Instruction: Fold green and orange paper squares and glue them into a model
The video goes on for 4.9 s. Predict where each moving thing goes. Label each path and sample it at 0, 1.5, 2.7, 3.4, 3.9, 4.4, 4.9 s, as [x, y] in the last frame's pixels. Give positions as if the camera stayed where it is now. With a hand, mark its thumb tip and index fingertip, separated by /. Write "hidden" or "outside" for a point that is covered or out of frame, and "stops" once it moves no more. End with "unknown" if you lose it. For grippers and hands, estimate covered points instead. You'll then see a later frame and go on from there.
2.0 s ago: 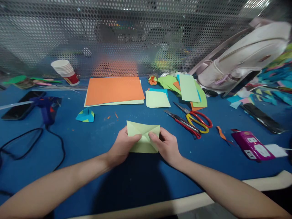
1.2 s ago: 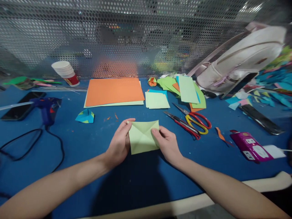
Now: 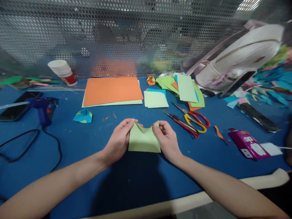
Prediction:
light green paper square: [145, 137] [146, 144] [147, 146] [146, 148] [144, 142] stops
left hand: [135, 120]/[137, 122] [143, 127]/[143, 128] [148, 133]/[148, 135] [148, 133]/[147, 135] [142, 130]/[143, 133] [142, 133]/[143, 136] [143, 136]/[144, 137]
right hand: [154, 126]/[152, 126] [150, 130]/[150, 132] [148, 133]/[155, 133] [147, 133]/[149, 135] [141, 143]/[145, 134] [147, 136]/[146, 137] [148, 134]/[145, 136]

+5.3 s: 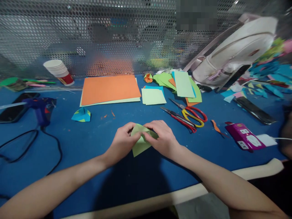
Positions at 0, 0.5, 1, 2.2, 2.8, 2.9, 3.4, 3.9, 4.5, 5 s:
right hand: [144, 131]/[142, 130] [146, 132]/[142, 130] [147, 129]/[145, 131] [146, 131]/[144, 125] [146, 133]/[143, 129] [146, 133]/[142, 128] [148, 131]/[146, 132] stops

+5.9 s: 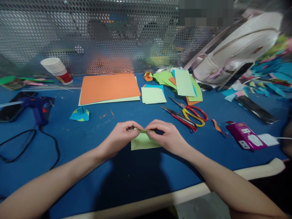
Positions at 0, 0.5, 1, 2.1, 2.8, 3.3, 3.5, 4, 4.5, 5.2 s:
left hand: [139, 131]/[143, 132] [141, 132]/[143, 136] [140, 135]/[144, 134] [143, 135]/[144, 129] [141, 135]/[143, 131] [143, 136]/[143, 130] [143, 136]/[143, 129] [140, 140]/[145, 129] [140, 138]/[143, 129] [139, 136]/[142, 136]
right hand: [149, 132]/[144, 133] [148, 133]/[146, 135] [151, 135]/[144, 137] [152, 134]/[144, 136] [152, 138]/[143, 138] [149, 138]/[143, 138] [147, 134]/[142, 133] [148, 132]/[144, 132] [148, 131]/[145, 132] [146, 134]/[144, 136]

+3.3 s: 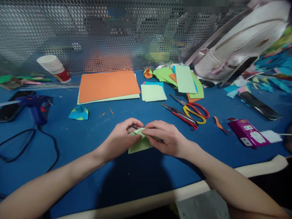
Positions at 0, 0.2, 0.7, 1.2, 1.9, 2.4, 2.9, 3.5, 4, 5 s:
light green paper square: [141, 140] [142, 139] [144, 138] [144, 138] [143, 140] [142, 141] [139, 141] [136, 137] [137, 137] [136, 134]
left hand: [143, 134]/[142, 128] [142, 134]/[143, 128] [140, 139]/[145, 127] [139, 136]/[143, 127] [139, 134]/[142, 134] [140, 135]/[141, 131] [136, 133]/[138, 130] [131, 130]/[134, 123] [132, 131]/[135, 123] [131, 128]/[134, 120]
right hand: [149, 136]/[142, 137] [147, 133]/[141, 131] [148, 130]/[143, 131] [148, 129]/[145, 130] [145, 132]/[144, 134] [142, 133]/[140, 134] [139, 133]/[136, 133] [135, 128]/[136, 131] [133, 129]/[135, 128] [137, 126]/[134, 127]

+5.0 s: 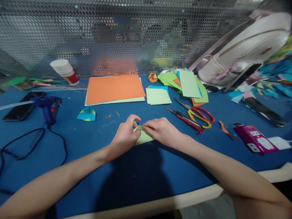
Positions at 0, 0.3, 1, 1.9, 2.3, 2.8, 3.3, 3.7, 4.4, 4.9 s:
light green paper square: [143, 136] [144, 136] [144, 138] [141, 128] [142, 125] [141, 126] [142, 136] [144, 138] [137, 122] [139, 125]
left hand: [138, 130]/[141, 122] [139, 131]/[141, 123] [140, 128]/[145, 124] [139, 122]/[137, 122] [137, 123]/[134, 123] [138, 124]/[133, 124] [139, 129]/[137, 129] [138, 130]/[138, 130] [136, 123]/[131, 119] [137, 125]/[136, 121]
right hand: [144, 128]/[141, 129] [145, 128]/[142, 130] [148, 129]/[146, 134] [144, 128]/[143, 113] [142, 124]/[139, 115] [140, 123]/[138, 120] [144, 125]/[143, 124] [145, 125]/[145, 127] [142, 124]/[138, 120] [142, 123]/[139, 119]

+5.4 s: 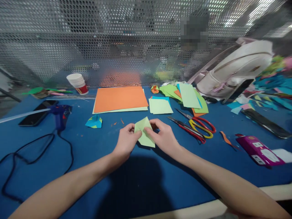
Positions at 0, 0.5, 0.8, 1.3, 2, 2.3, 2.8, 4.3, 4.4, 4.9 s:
light green paper square: [145, 132] [144, 134] [144, 135] [146, 137] [146, 137] [146, 137] [146, 140] [146, 139] [148, 141] [150, 142]
left hand: [142, 132]/[141, 130] [142, 132]/[141, 130] [142, 133]/[140, 131] [143, 132]/[142, 133] [143, 132]/[139, 133] [142, 132]/[140, 133] [143, 134]/[141, 134] [144, 133]/[141, 134] [144, 134]/[141, 136] [144, 135]/[145, 137]
right hand: [148, 128]/[147, 127] [148, 130]/[148, 131] [146, 131]/[145, 131] [148, 134]/[144, 132] [149, 129]/[149, 130] [149, 129]/[147, 131] [149, 132]/[145, 131] [150, 137]/[143, 133] [149, 134]/[144, 134] [150, 132]/[146, 132]

